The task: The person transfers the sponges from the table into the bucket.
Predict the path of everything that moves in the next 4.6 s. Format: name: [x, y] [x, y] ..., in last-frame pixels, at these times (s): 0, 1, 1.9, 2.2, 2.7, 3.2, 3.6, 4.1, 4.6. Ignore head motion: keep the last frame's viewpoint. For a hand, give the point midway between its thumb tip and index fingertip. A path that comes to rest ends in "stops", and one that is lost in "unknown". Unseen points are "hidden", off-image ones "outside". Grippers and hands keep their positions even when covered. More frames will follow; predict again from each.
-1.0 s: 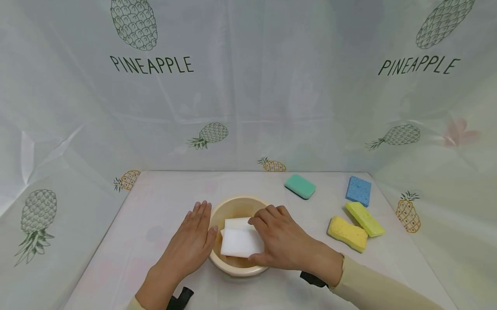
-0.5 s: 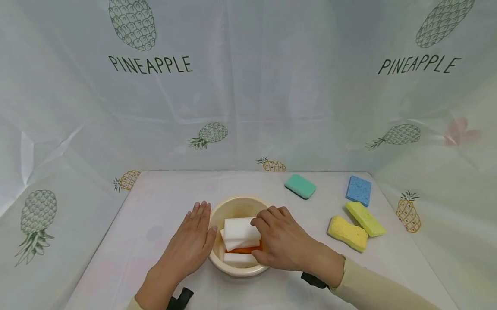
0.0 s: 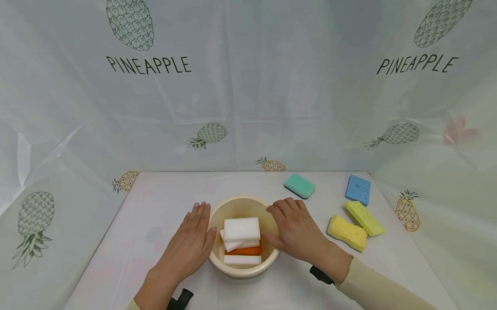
flat lime-yellow sponge: [364, 218] [364, 218] [362, 215] [363, 216] [362, 216] [360, 209] [355, 201] [334, 195] [305, 191]
right hand: [269, 224] [340, 211] [373, 225] [376, 225] [377, 225] [374, 219] [370, 212] [350, 203] [320, 198]

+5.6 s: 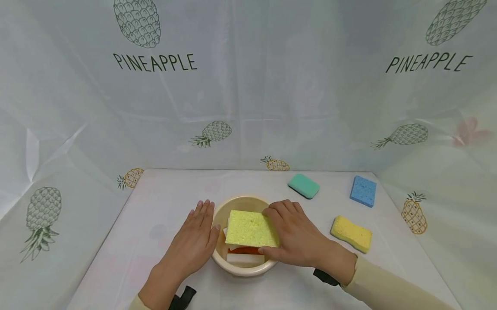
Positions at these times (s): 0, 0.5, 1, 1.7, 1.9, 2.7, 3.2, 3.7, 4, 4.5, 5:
flat lime-yellow sponge: [252, 229] [247, 234] [246, 245] stops
thick wavy yellow sponge: [352, 233] [352, 233] [352, 233] [352, 233] [352, 233] [352, 233] [352, 233] [352, 233] [352, 233] [352, 232] [346, 224]
right hand: [262, 235] [257, 239] [257, 239] [270, 227] [282, 217] [350, 193] [370, 198] [363, 205] [359, 221] [361, 239] [357, 230]

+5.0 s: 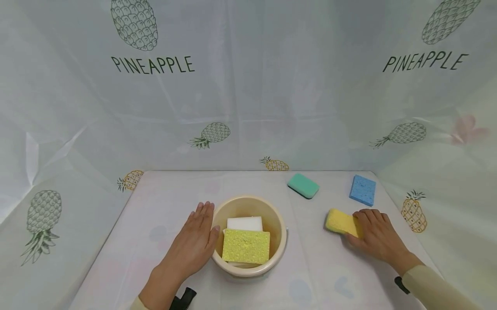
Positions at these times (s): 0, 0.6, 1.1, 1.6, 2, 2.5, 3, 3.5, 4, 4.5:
thick wavy yellow sponge: [345, 223] [319, 199] [276, 192] [251, 209] [247, 215] [245, 219] [247, 222] stops
right hand: [356, 229] [331, 203] [285, 195] [259, 211] [253, 217] [250, 221] [251, 224] [265, 205] [301, 185] [316, 187]

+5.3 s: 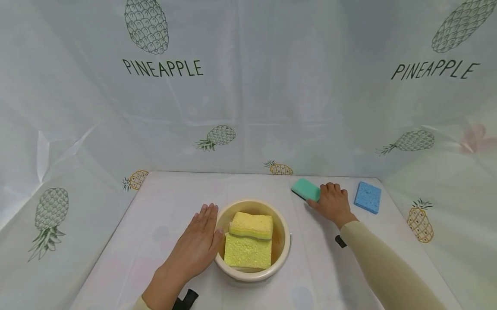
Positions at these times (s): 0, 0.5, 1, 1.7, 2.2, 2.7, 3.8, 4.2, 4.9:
teal green sponge: [307, 190] [306, 190] [305, 190] [306, 191] [293, 192] [260, 224] [253, 252] stops
right hand: [319, 197] [317, 196] [317, 197] [317, 196] [305, 198] [272, 230] [276, 226] [323, 198] [360, 204]

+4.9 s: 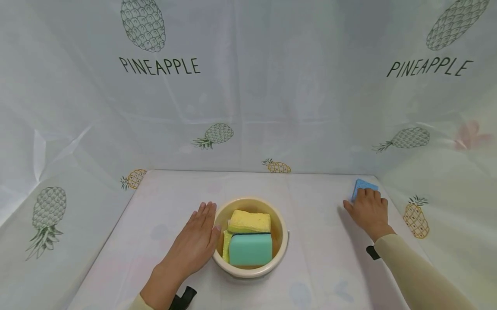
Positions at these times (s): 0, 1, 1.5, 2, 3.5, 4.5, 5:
blue sponge: [364, 189] [364, 189] [364, 189] [364, 189] [364, 191] [356, 187] [345, 188]
right hand: [357, 202] [350, 205] [353, 204] [356, 206] [367, 209] [366, 204] [359, 202]

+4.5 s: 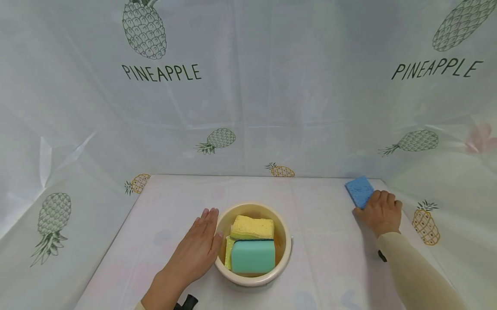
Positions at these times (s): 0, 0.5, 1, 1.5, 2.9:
blue sponge: [361, 192] [350, 193] [326, 190] [278, 195] [249, 228]
right hand: [373, 209] [365, 206] [342, 201] [298, 205] [270, 230]

